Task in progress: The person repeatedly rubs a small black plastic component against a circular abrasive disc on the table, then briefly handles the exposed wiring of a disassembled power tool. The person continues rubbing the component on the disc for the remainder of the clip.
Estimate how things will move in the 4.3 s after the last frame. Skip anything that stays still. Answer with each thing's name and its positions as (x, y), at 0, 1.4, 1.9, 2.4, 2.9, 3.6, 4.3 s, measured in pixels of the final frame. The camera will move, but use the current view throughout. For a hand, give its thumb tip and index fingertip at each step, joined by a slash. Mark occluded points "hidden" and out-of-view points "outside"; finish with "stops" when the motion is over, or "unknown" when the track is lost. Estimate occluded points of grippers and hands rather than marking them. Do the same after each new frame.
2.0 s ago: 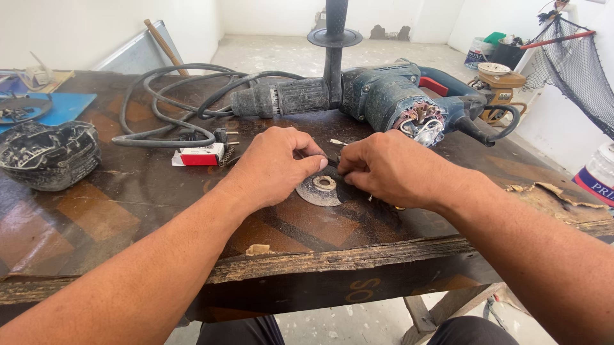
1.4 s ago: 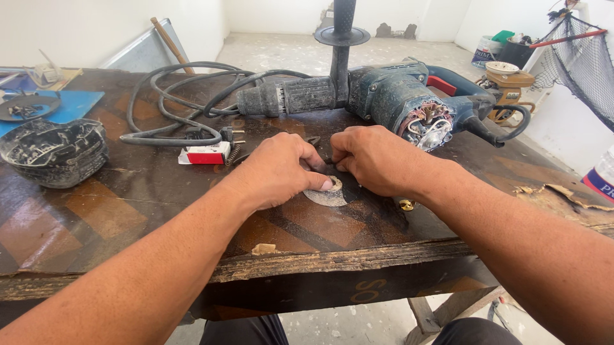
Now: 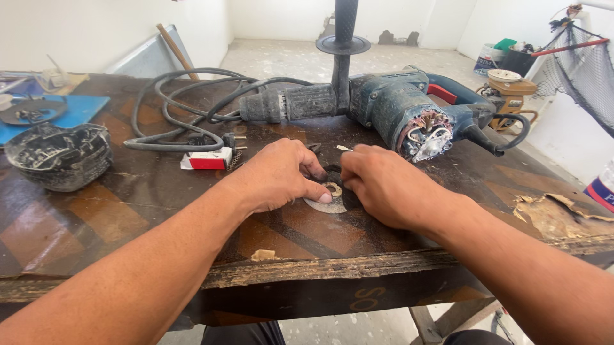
small black carbon brush with copper lead: hidden hidden (332, 167) (330, 172) (365, 156) (366, 154) (358, 146)
left hand: (328, 203)/(319, 178) (328, 201)/(317, 179) (328, 201)/(318, 180) (327, 204)/(316, 178) (335, 181)/(337, 158) (359, 162)/(358, 147) (352, 151)/(349, 153)
right hand: (351, 184)/(354, 183) (351, 181)/(352, 179) (340, 170)/(344, 169) (339, 173)/(342, 172) (376, 152)/(371, 156) (388, 148)/(374, 155) (374, 144)/(368, 143)

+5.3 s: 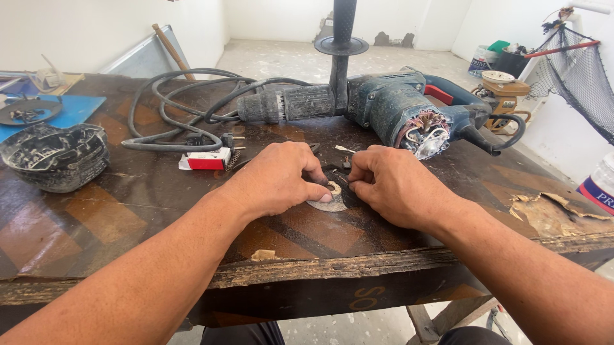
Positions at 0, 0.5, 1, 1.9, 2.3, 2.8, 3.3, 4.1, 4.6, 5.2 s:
small black carbon brush with copper lead: (349, 180) (350, 184) (346, 181) (346, 162) (348, 169) (343, 176) (350, 169) (363, 156) (371, 159) (371, 157)
small dark grey carbon brush: hidden hidden hidden hidden hidden hidden hidden hidden (292, 167) (319, 160)
left hand: (328, 201)/(320, 187) (325, 202)/(316, 189) (326, 202)/(318, 186) (341, 163)/(341, 154) (315, 158)/(318, 137) (331, 200)/(316, 186) (331, 199)/(316, 186) (332, 175)/(318, 170) (282, 156)/(284, 146) (300, 172)/(296, 162)
right hand: (356, 187)/(360, 184) (360, 191)/(363, 188) (356, 188)/(357, 184) (345, 175)/(357, 161) (356, 171)/(358, 156) (351, 181)/(352, 176) (349, 178)/(353, 177) (370, 158)/(372, 159) (378, 161)/(378, 162) (378, 159)/(375, 156)

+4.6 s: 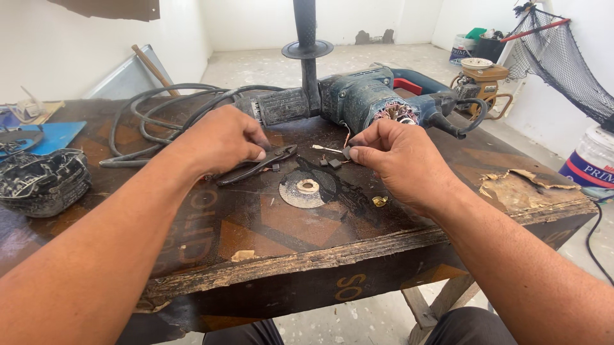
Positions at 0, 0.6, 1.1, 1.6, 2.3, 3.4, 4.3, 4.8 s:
small black carbon brush with copper lead: (347, 152) (346, 150) (341, 153) (336, 158) (333, 161) (333, 163) (344, 148) (337, 174)
small dark grey carbon brush: (275, 167) (298, 157) (321, 148) (326, 156) (325, 161) (326, 163) (285, 159) hidden
left hand: (263, 157)/(266, 147) (283, 171)/(280, 161) (321, 156)/(315, 145) (325, 161)/(319, 142) (325, 162)/(317, 144) (325, 163)/(317, 143) (285, 163)/(278, 157) (301, 176)/(293, 168)
right hand: (353, 153)/(355, 154) (353, 151)/(350, 148) (352, 151)/(348, 150) (342, 158)/(340, 155) (341, 164)/(342, 157) (340, 161)/(340, 155) (355, 145)/(352, 143) (343, 177)/(345, 170)

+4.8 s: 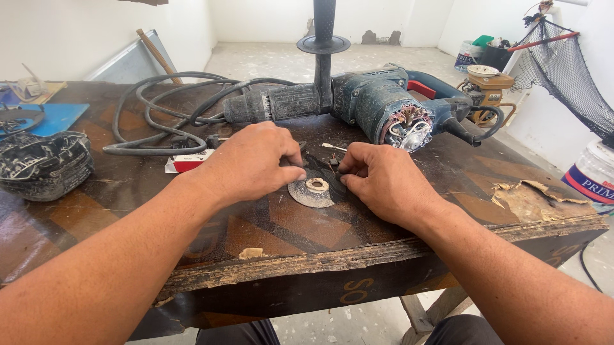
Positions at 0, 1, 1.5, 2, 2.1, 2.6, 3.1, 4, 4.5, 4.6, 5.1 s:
left hand: (303, 176)/(293, 166) (316, 203)/(310, 185) (318, 207)/(308, 187) stops
right hand: (345, 178)/(347, 172) (343, 186)/(347, 181) (344, 183)/(347, 180) (347, 186)/(351, 182) (348, 189)/(354, 184) (347, 190)/(353, 186) (343, 189)/(350, 183) (333, 172)/(336, 167) (326, 169)/(332, 164) (339, 180)/(343, 175) (334, 175)/(340, 170)

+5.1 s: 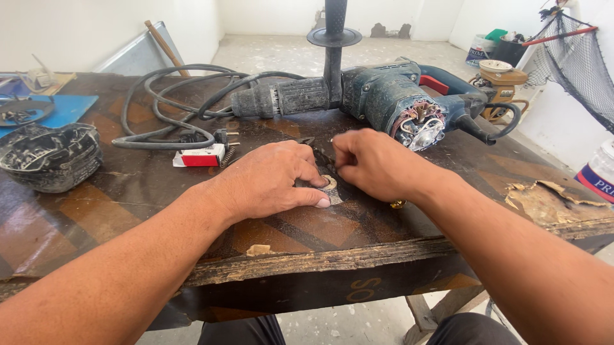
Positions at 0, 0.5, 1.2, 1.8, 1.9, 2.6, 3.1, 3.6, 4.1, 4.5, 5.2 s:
right hand: (345, 173)/(352, 169) (342, 173)/(348, 168) (358, 190)/(362, 183) (342, 173)/(345, 167) (335, 166)/(338, 160) (343, 177)/(346, 171) (344, 175)/(350, 171) (346, 176)/(350, 169) (341, 169)/(345, 165) (335, 163)/(339, 158) (340, 169)/(345, 164)

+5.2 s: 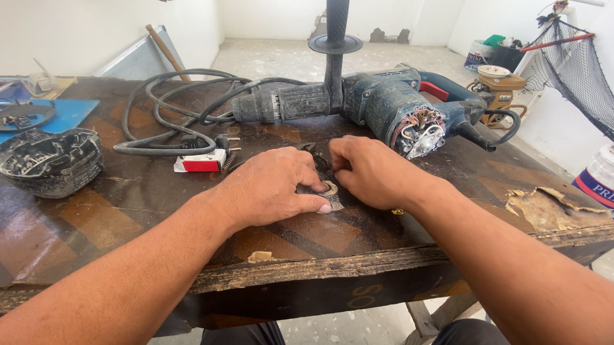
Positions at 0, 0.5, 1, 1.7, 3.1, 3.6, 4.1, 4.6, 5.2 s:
small black carbon brush with copper lead: hidden hidden hidden (353, 145) (338, 177) (333, 166) (331, 175) (344, 183) hidden
left hand: (327, 212)/(320, 192) (329, 214)/(320, 194) (331, 214)/(323, 196) (346, 147)/(343, 147) (323, 200)/(325, 186) (321, 193)/(321, 183) (321, 181)/(314, 173) (324, 193)/(319, 183) (322, 197)/(317, 190)
right hand: (342, 176)/(347, 171) (340, 174)/(343, 169) (339, 174)/(342, 167) (367, 144)/(368, 141) (343, 177)/(348, 176) (343, 170)/(337, 161) (338, 184)/(333, 169) (351, 186)/(350, 178) (344, 179)/(349, 178)

